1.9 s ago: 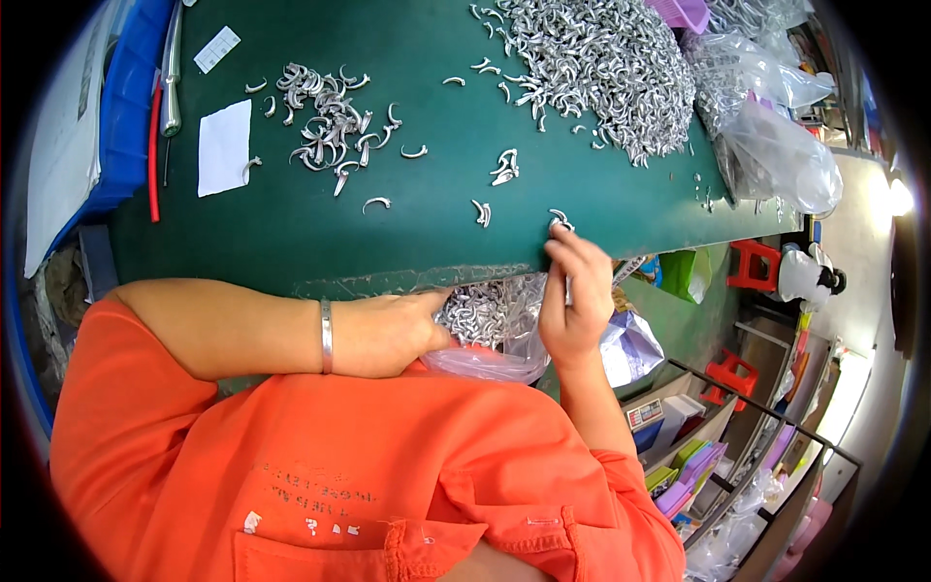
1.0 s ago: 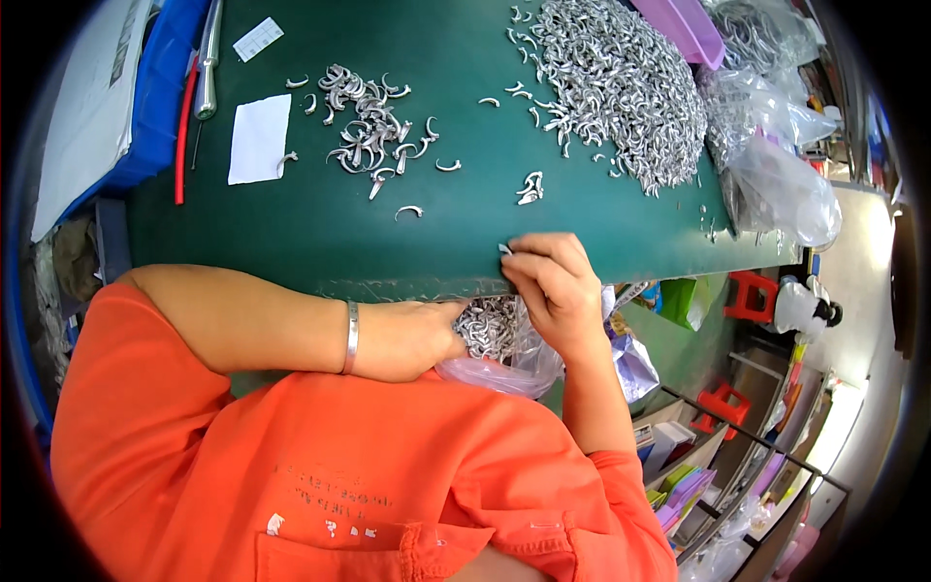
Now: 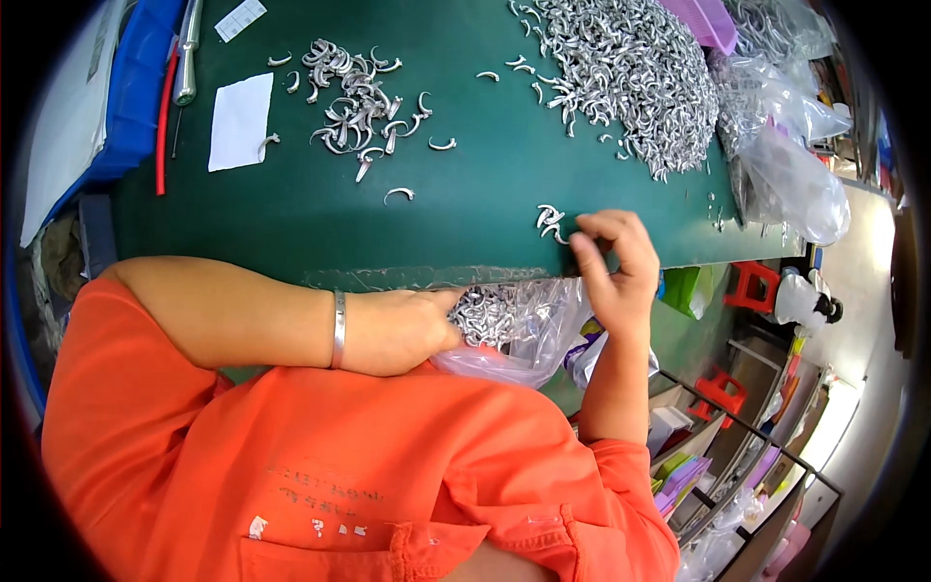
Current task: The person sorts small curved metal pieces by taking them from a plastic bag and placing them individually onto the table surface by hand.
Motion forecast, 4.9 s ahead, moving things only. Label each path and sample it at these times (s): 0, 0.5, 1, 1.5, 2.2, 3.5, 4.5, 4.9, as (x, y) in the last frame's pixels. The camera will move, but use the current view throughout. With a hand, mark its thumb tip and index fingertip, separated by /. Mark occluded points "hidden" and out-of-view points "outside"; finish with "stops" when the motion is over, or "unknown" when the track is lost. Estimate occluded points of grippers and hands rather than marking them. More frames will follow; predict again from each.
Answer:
small cluster of curved metal pieces: (550, 223) (550, 223) (518, 253) hidden hidden hidden hidden hidden
handful of curved metal pieces: hidden hidden hidden hidden hidden hidden (582, 106) (560, 147)
left hand: (424, 354)/(444, 350) (424, 354)/(453, 346) (423, 355)/(449, 349) (427, 360)/(460, 348) (417, 344)/(450, 343) (422, 342)/(434, 340) (413, 330)/(429, 333) (410, 339)/(431, 337)
right hand: (581, 235)/(582, 219) (547, 264)/(550, 249) (532, 269)/(526, 256) (541, 150)/(526, 124) (573, 223)/(579, 211) (574, 241)/(565, 214) (582, 141)/(573, 115) (571, 177)/(567, 141)

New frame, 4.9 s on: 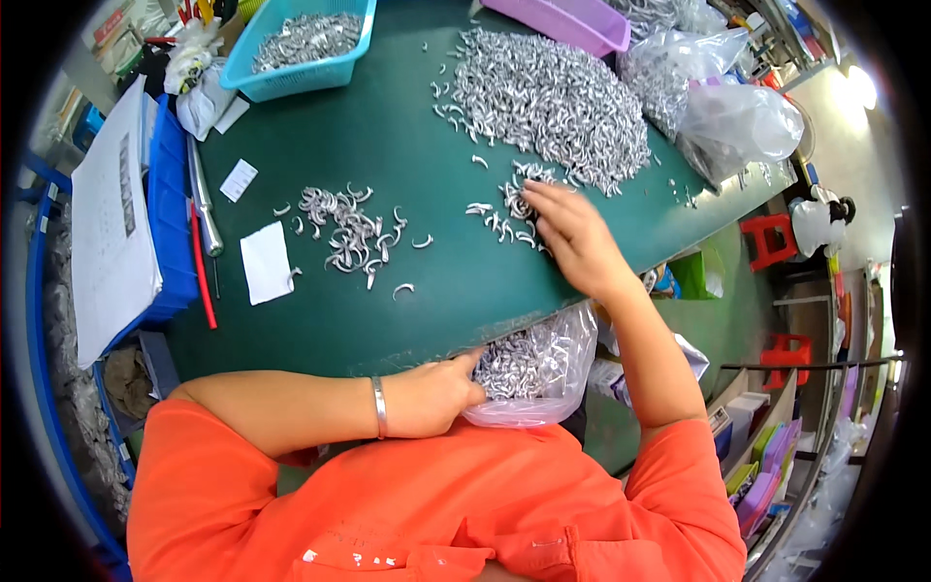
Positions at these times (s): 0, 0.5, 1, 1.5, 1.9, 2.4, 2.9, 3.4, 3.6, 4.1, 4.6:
curved metal piece: hidden hidden hidden hidden (554, 230) (378, 299) stops
left hand: (455, 409)/(474, 403) (453, 409)/(485, 405) (457, 416)/(472, 410) (457, 409)/(480, 402) (455, 413)/(488, 402) (459, 414)/(493, 404) stops
right hand: (538, 228)/(522, 201) (570, 277)/(554, 255) (535, 312)/(526, 294) (556, 251)/(554, 238) (560, 239)/(559, 232) (487, 251)/(458, 238) (566, 285)/(557, 270) (537, 317)/(528, 301) (536, 298)/(532, 283) (545, 291)/(542, 277) (544, 277)/(516, 255)

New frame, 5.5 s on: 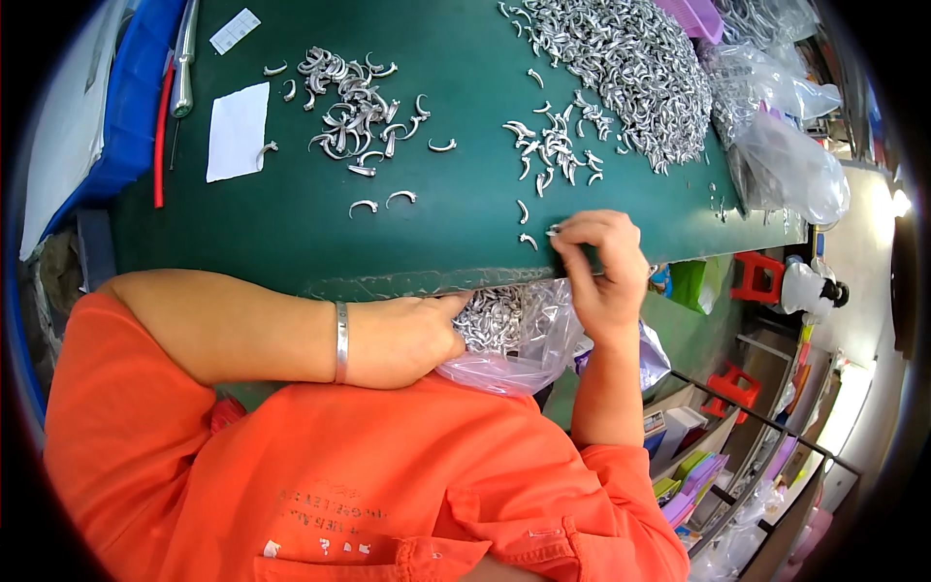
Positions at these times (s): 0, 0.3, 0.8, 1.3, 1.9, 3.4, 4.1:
right hand: (571, 237)/(577, 231) (580, 250)/(582, 228) (527, 299)/(521, 275) (587, 222)/(581, 200) (546, 238)/(552, 224) (538, 224)/(516, 197) (557, 231)/(560, 215)

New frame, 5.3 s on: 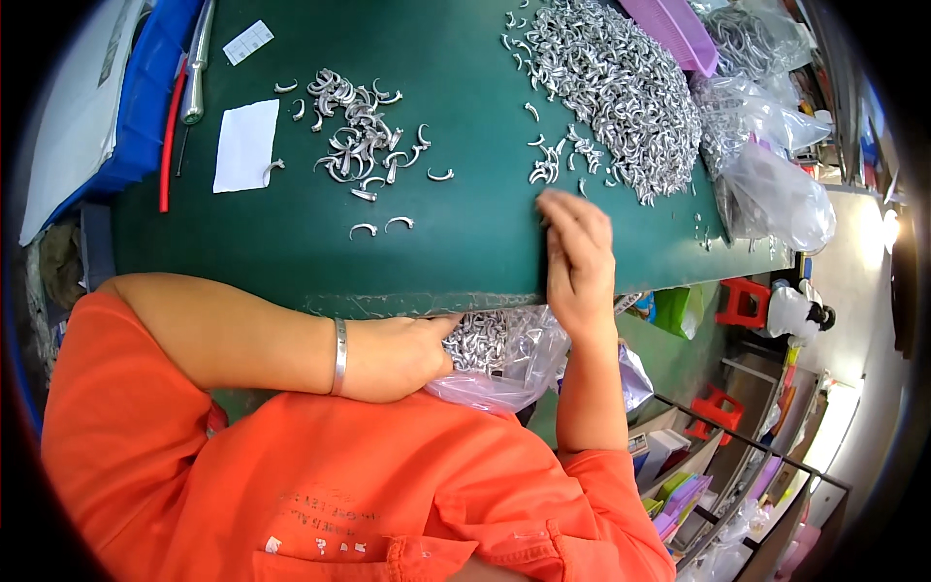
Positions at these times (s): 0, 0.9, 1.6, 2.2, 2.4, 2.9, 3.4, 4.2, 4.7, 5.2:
handful of curved metal pieces: (548, 162) (548, 162) (548, 162) (548, 162) (534, 156) (517, 239) (508, 236) stops
right hand: (555, 235)/(546, 202) (516, 271)/(520, 261) (511, 286)/(505, 269) (525, 301)/(508, 283) (550, 198)/(535, 168) (541, 271)/(545, 252) (546, 250)/(549, 237) (507, 313)/(509, 300) (534, 305)/(531, 293) (529, 246)/(527, 235)

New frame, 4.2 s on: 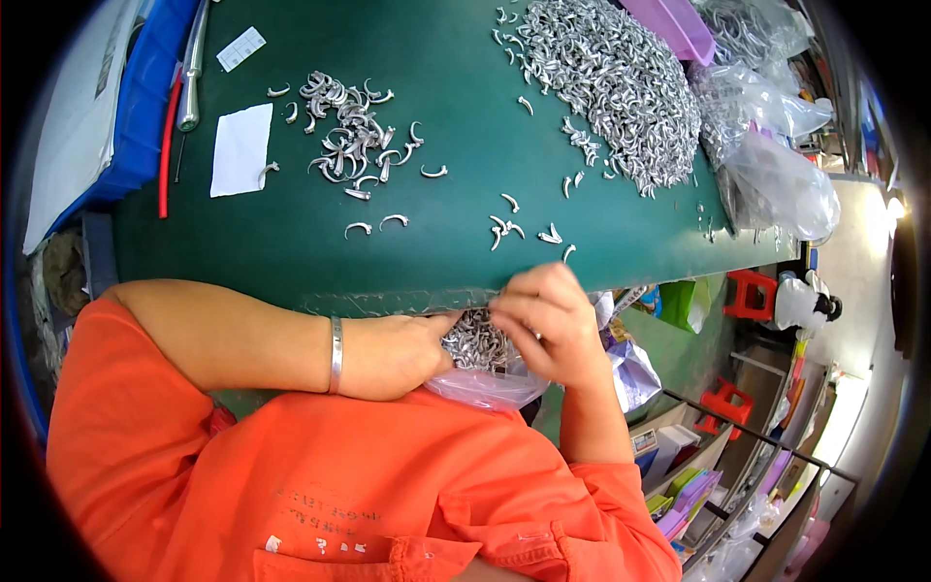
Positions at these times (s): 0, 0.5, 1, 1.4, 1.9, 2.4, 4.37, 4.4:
clear plastic bag of metal pieces: (483, 359) (488, 359) (494, 358) (491, 354) (489, 351) (512, 333) (490, 351) (491, 352)
left hand: (414, 375)/(447, 372) (410, 377)/(440, 374) (414, 375)/(446, 371) (412, 372)/(446, 366) (416, 368)/(443, 363) (436, 364)/(445, 352) (408, 375)/(442, 369) (407, 375)/(441, 369)
right hand: (506, 309)/(507, 296) (534, 300)/(530, 288) (527, 242)/(525, 230) (499, 269)/(500, 251) (504, 295)/(496, 282) (492, 79)/(499, 33) (578, 266)/(577, 245) (569, 264)/(566, 244)

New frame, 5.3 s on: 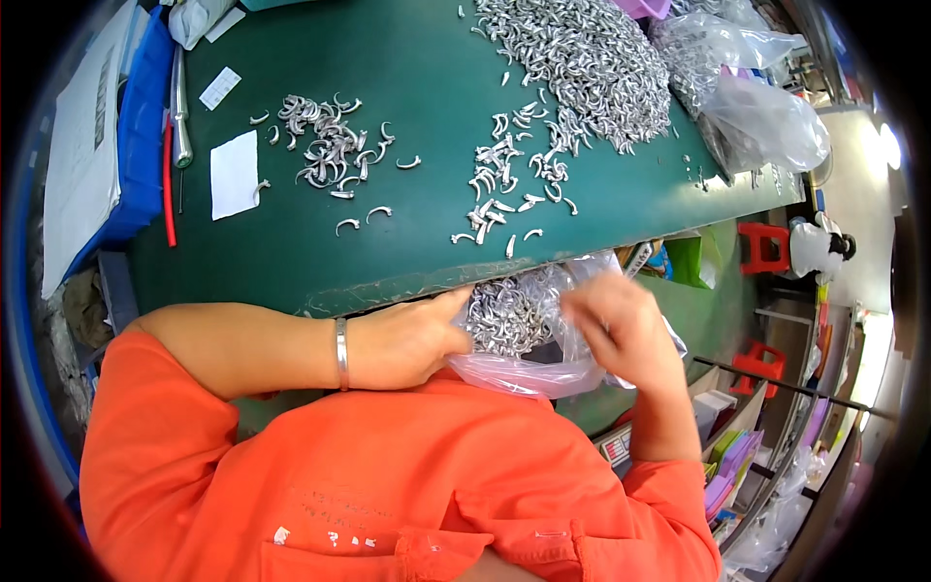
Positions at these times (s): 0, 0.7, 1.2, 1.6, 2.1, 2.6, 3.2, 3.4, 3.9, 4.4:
clear plastic bag of metal pieces: (524, 329) (519, 328) (515, 332) (512, 331) (508, 331) (505, 333) (505, 332) (505, 331) (498, 338) (515, 329)
right hand: (565, 320)/(573, 315) (540, 236)/(535, 219) (549, 238)/(543, 221) (525, 226)/(519, 212) (528, 246)/(525, 228) (540, 271)/(535, 255) (504, 263)/(499, 249) (505, 238)/(500, 225) (487, 273)/(473, 252) (547, 222)/(545, 210)

